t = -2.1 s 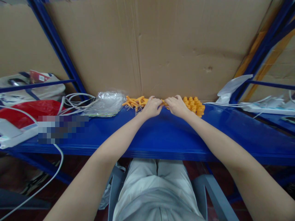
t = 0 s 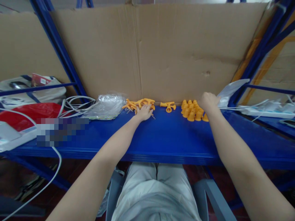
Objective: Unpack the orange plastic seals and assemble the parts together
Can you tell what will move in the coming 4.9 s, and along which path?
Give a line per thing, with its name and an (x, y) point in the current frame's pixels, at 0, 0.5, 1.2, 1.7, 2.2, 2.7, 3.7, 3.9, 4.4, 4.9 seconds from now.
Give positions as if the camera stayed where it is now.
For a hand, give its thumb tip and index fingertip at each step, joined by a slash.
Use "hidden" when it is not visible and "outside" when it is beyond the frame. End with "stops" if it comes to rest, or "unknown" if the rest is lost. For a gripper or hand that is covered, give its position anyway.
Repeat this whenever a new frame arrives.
orange T-handle with metal screw: (173, 107) hidden hidden hidden (162, 106) (159, 107) stops
left hand: (152, 109)/(151, 104) (155, 110)/(153, 107) (155, 114)/(157, 115) (155, 111)/(157, 108) (159, 108)/(161, 106) (158, 109)/(160, 109) (160, 112)/(161, 113) (159, 111)/(160, 112) stops
right hand: (200, 98)/(201, 98) (170, 109)/(169, 107) (169, 113)/(167, 111) (169, 107)/(168, 107) (167, 99)/(170, 105) (165, 109)/(165, 106) (164, 111)/(163, 110) (164, 109)/(163, 108) (166, 106)/(163, 106) (166, 109)/(164, 107)

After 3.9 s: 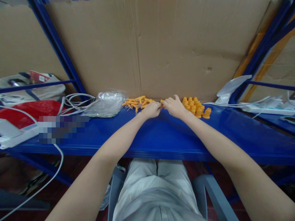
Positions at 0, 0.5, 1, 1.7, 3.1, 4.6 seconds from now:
orange T-handle with metal screw: (159, 106) (159, 106) (159, 106) (160, 107) (160, 107) (151, 98)
orange flared plastic sleeve: (167, 107) (167, 106) (168, 107) (167, 108) (168, 108) (180, 111)
left hand: (159, 108)/(160, 109) (160, 107)/(161, 109) (161, 107)/(161, 109) (160, 108)/(161, 110) (161, 108)/(161, 109) (151, 104)/(155, 101)
right hand: (164, 106)/(163, 105) (166, 104)/(163, 103) (166, 106)/(164, 104) (164, 109)/(163, 106) (165, 108)/(163, 106) (181, 109)/(178, 109)

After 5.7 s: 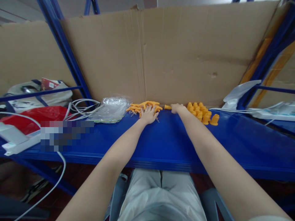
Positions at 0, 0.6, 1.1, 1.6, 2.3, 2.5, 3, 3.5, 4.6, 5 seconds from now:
orange T-handle with metal screw: (175, 109) (174, 112) (174, 107) (174, 108) (164, 112) (163, 109) (163, 108) (160, 107) (162, 106) (157, 106)
orange flared plastic sleeve: (168, 107) (170, 107) (167, 99) (167, 99) (174, 108) (175, 107) (173, 109) (173, 108) (180, 103) (183, 105)
left hand: (157, 112)/(155, 106) (159, 110)/(160, 104) (168, 110)/(168, 103) (170, 107)/(170, 103) (161, 105)/(163, 103) (164, 111)/(165, 104) (162, 109)/(166, 109) (163, 110)/(166, 110) (162, 109)/(163, 109) (156, 107)/(159, 106)
right hand: (173, 111)/(171, 107) (172, 110)/(171, 107) (168, 100)/(169, 100) (168, 102)/(171, 102) (172, 109)/(170, 107) (172, 108)/(170, 106) (169, 109)/(168, 109) (170, 109)/(168, 108) (180, 103)/(176, 101) (182, 102)/(181, 101)

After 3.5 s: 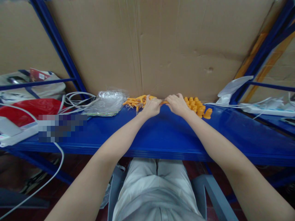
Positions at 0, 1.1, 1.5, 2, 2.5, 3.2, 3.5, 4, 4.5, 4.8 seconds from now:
orange flared plastic sleeve: (169, 103) (175, 97) (179, 99) (179, 108) (178, 110) (178, 110) (178, 110) hidden hidden hidden
left hand: (160, 104)/(162, 104) (158, 103)/(159, 104) (152, 101)/(156, 101) (154, 106)/(158, 106) (156, 108)/(159, 106) (156, 105)/(156, 106) (145, 99)/(143, 98) (104, 101)/(92, 97) (107, 101)/(99, 96) (137, 100)/(135, 91)
right hand: (167, 103)/(164, 102) (176, 97)/(172, 96) (178, 97)/(177, 96) (180, 105)/(178, 105) (178, 108)/(175, 106) stops

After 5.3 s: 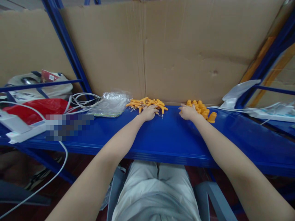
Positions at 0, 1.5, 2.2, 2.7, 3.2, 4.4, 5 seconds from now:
orange flared plastic sleeve: hidden (178, 113) (176, 112) (173, 112) (171, 112) stops
orange T-handle with metal screw: (153, 110) (163, 115) (159, 104) (158, 110) stops
left hand: (154, 112)/(159, 113) (163, 116)/(164, 116) (158, 105)/(160, 105) (155, 110)/(158, 109) (159, 110)/(160, 111) (160, 111)/(161, 103) (161, 110)/(159, 107)
right hand: (180, 112)/(177, 110) (177, 112)/(175, 106) (172, 115)/(176, 111) (173, 114)/(173, 111) (169, 114)/(169, 112) (169, 112)/(167, 108) (170, 112)/(167, 108)

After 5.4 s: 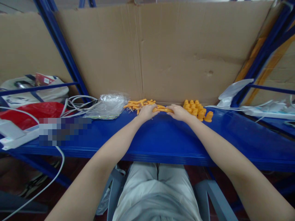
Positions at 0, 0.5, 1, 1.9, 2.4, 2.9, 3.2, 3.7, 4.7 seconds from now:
right hand: (167, 112)/(164, 108) (167, 112)/(163, 107) (166, 112)/(163, 107) (169, 111)/(167, 108) (169, 107)/(170, 110) (169, 111)/(170, 107) (169, 108)/(171, 110) (169, 101)/(170, 111) (166, 106)/(167, 107)

